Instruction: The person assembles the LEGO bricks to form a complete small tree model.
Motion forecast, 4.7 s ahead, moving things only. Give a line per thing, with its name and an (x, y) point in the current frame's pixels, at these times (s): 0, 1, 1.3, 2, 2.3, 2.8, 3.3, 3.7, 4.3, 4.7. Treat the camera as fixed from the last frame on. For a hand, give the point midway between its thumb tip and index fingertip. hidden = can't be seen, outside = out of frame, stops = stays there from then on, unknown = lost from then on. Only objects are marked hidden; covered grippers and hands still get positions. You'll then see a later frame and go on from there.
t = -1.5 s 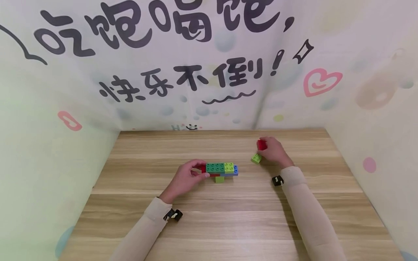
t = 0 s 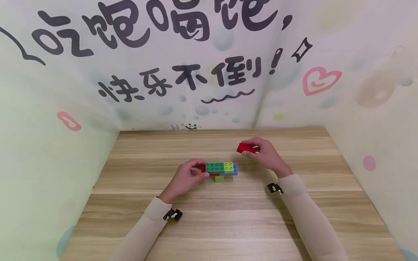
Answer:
red rectangular LEGO brick: (246, 149) (224, 158) (221, 161) (219, 165) stops
right hand: (242, 148) (219, 158) (215, 161) (214, 166) (214, 166) (214, 168) (215, 168) (215, 165) (231, 158) (244, 155)

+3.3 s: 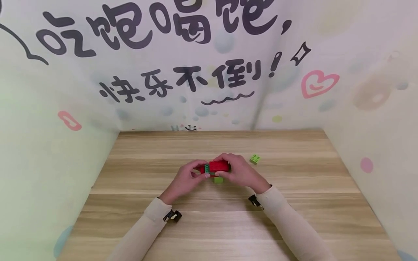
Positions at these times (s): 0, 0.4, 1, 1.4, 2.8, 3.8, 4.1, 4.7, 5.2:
small lime green LEGO brick: (255, 159) (255, 159) (255, 159) (255, 159) (251, 155) (233, 152) (225, 156) (217, 163) (217, 164)
right hand: (214, 169) (215, 165) (230, 159) (243, 156) (249, 155) (230, 152) (223, 156) (215, 162) (216, 165)

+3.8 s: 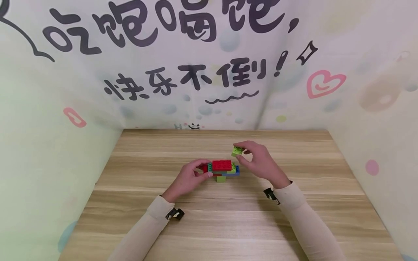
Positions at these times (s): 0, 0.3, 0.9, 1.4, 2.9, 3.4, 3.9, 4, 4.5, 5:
small lime green LEGO brick: (237, 152) (229, 156) (221, 162) (221, 163) (222, 162) (223, 162) (222, 161) (221, 160) (219, 157) (219, 153)
right hand: (234, 152) (226, 156) (219, 162) (220, 164) (228, 164) (230, 167) (229, 166) (229, 166) stops

